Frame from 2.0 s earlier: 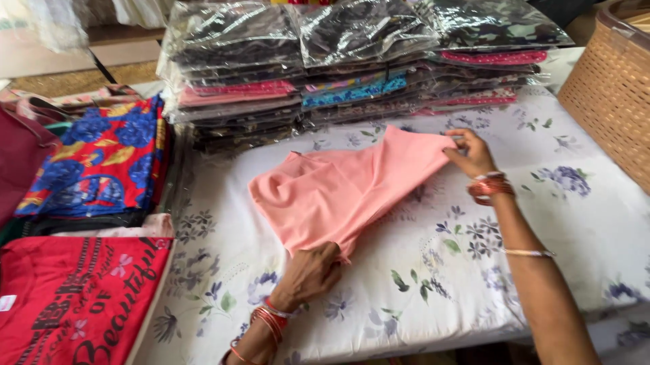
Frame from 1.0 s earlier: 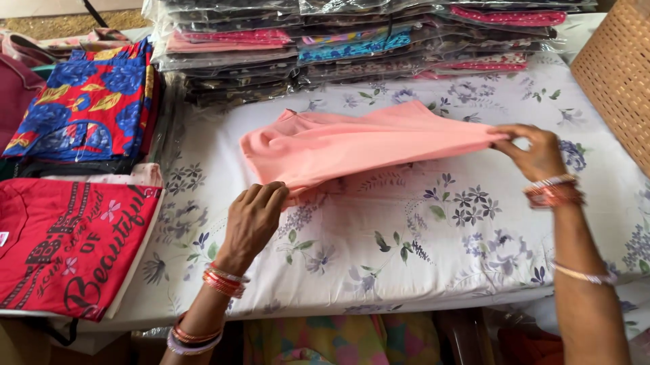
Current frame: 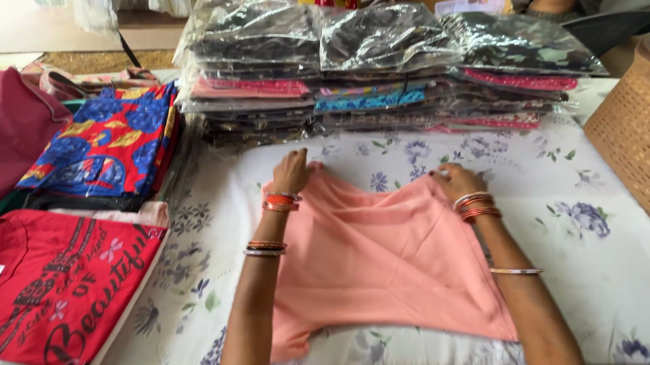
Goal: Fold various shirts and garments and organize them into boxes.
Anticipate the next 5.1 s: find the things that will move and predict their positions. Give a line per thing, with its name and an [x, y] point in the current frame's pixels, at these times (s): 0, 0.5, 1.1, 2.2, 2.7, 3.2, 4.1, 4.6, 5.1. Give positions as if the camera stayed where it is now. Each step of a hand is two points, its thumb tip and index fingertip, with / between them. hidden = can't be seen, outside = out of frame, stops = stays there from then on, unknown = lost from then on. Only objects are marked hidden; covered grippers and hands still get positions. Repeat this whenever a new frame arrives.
salmon pink t-shirt: [376, 259] [377, 250] [381, 251] [395, 258] [389, 217] [392, 216] [384, 216] [382, 234] [389, 251]
left hand: [311, 164]/[306, 151] [310, 168]/[300, 162] [303, 173]/[292, 170] [278, 94]/[270, 86] [316, 128]/[302, 130] [308, 143]/[301, 122] [298, 311]/[295, 282] [272, 321]/[279, 301] [272, 346]/[275, 332]
right hand: [434, 175]/[442, 170] [447, 176]/[453, 166] [463, 160]/[465, 154] [572, 146]/[585, 138] [479, 144]/[480, 142] [490, 151]/[493, 140] [509, 284]/[502, 270] [557, 272]/[550, 263] [546, 342]/[539, 327]

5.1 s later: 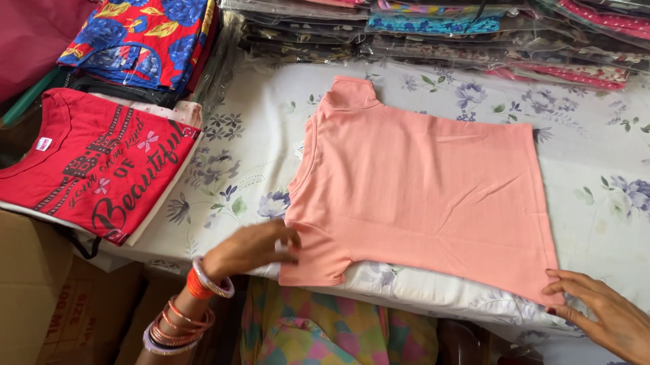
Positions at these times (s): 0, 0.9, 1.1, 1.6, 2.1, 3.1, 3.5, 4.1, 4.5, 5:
left hand: [292, 249]/[296, 239] [306, 191]/[290, 183] [296, 188]/[284, 175] [386, 175]/[370, 140] [334, 117]/[319, 109] [410, 145]/[409, 127] [356, 126]/[368, 102] [373, 132]/[371, 101] [361, 169]/[359, 138] [361, 174]/[359, 143]
right hand: [553, 304]/[550, 291] [469, 252]/[468, 220] [470, 251]/[469, 221] [461, 231]/[463, 196] [453, 232]/[455, 199] [438, 195]/[450, 159] [485, 135]/[506, 115] [482, 146]/[512, 118] [470, 190]/[486, 164] [474, 200]/[503, 170]

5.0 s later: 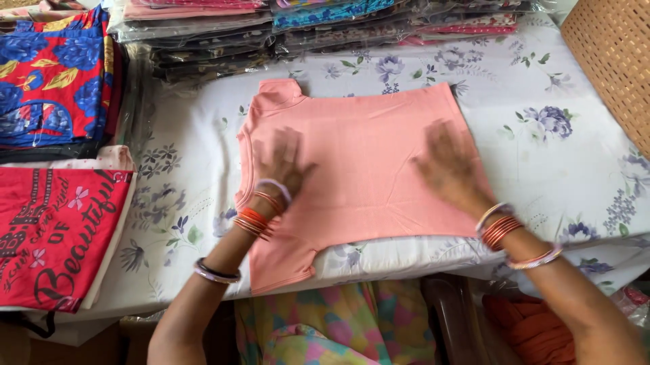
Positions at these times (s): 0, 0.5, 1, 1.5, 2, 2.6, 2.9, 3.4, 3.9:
salmon pink t-shirt: [355, 167] [357, 167] [356, 170] [360, 159] [354, 171] [356, 172] [357, 176] [357, 175] [358, 181]
left hand: [307, 170]/[296, 141] [284, 213]/[264, 182] [338, 198]/[320, 166] [277, 211]/[261, 180] [357, 191]/[348, 158] [317, 160]/[296, 132] [334, 151]/[333, 126] [304, 128]/[292, 106] [278, 116]/[264, 94]
right hand: [413, 163]/[430, 129] [427, 194]/[439, 160] [376, 211]/[381, 172] [461, 198]/[473, 161] [372, 200]/[368, 162] [412, 155]/[422, 123] [378, 148]/[382, 118] [408, 119]/[422, 91] [413, 104]/[425, 83]

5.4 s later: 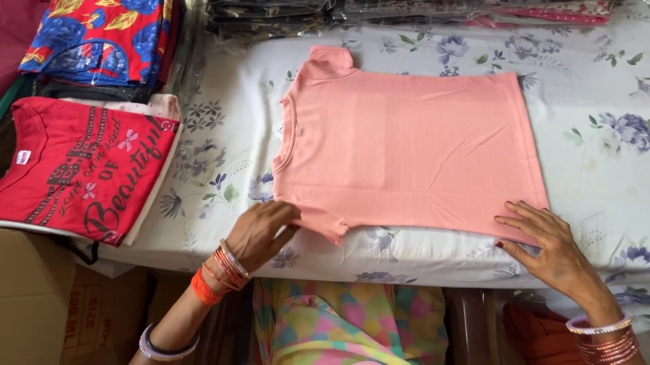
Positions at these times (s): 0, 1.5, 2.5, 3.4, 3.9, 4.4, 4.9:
salmon pink t-shirt: [401, 150] [403, 136] [401, 133] [396, 163] stops
left hand: [293, 232]/[297, 220] [278, 122]/[270, 111] [276, 184]/[273, 175] [265, 211]/[257, 201] [373, 223]/[376, 179] [327, 192]/[318, 153] [330, 155]/[312, 137]
right hand: [500, 251]/[498, 222] [524, 167]/[537, 152] [527, 200]/[524, 188] [533, 237]/[529, 227] [418, 233]/[426, 183] [495, 211]/[510, 175] [504, 191]/[510, 160]

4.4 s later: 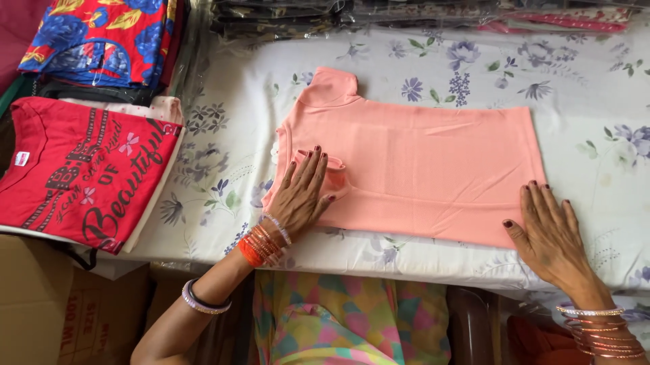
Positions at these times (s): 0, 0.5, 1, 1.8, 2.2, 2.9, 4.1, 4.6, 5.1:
left hand: [335, 199]/[327, 157] [339, 158]/[320, 138] [335, 88]/[311, 51] [317, 120]/[313, 109] [303, 151]/[302, 145] [290, 107]/[278, 101] [370, 158]/[378, 128] [343, 131]/[342, 105] [346, 132]/[340, 106]
right hand: [510, 225]/[528, 187] [521, 204]/[528, 171] [508, 121]/[506, 94] [527, 156]/[536, 145] [522, 178]/[525, 165] [509, 185]/[516, 170] [443, 157]/[441, 129] [526, 154]/[531, 130] [495, 177]/[513, 144]

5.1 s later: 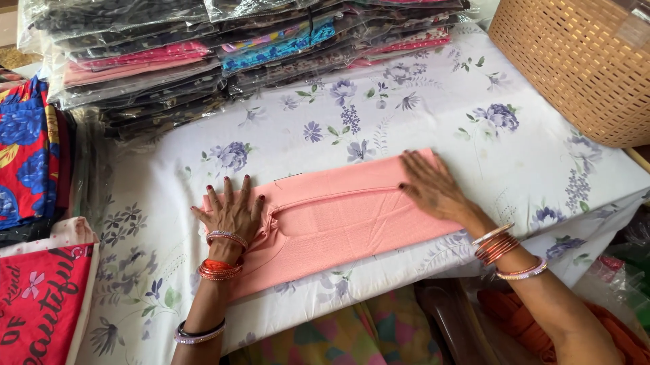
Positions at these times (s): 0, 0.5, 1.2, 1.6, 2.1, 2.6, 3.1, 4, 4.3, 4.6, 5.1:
salmon pink t-shirt: [330, 218] [334, 216] [334, 221] [331, 216] [322, 221] [283, 235] [247, 237] [247, 239] [251, 239] [264, 231] [300, 213]
left hand: [261, 199]/[247, 177] [261, 197]/[246, 177] [263, 198]/[248, 178] [275, 193]/[263, 176] [311, 187]/[319, 171] [283, 197]/[301, 182] [93, 299]/[120, 253] [316, 295]/[311, 275] [331, 258]/[332, 245] [342, 237]/[343, 221] [341, 201]/[331, 185]
right hand: [399, 188]/[402, 155] [431, 168]/[449, 162] [426, 179]/[443, 178] [428, 171]/[440, 166] [417, 152]/[404, 157] [325, 148]/[318, 154] [224, 204]/[227, 196] [313, 165]/[315, 154] [303, 179]/[307, 161] [310, 165]/[311, 142] [340, 162]/[337, 138]

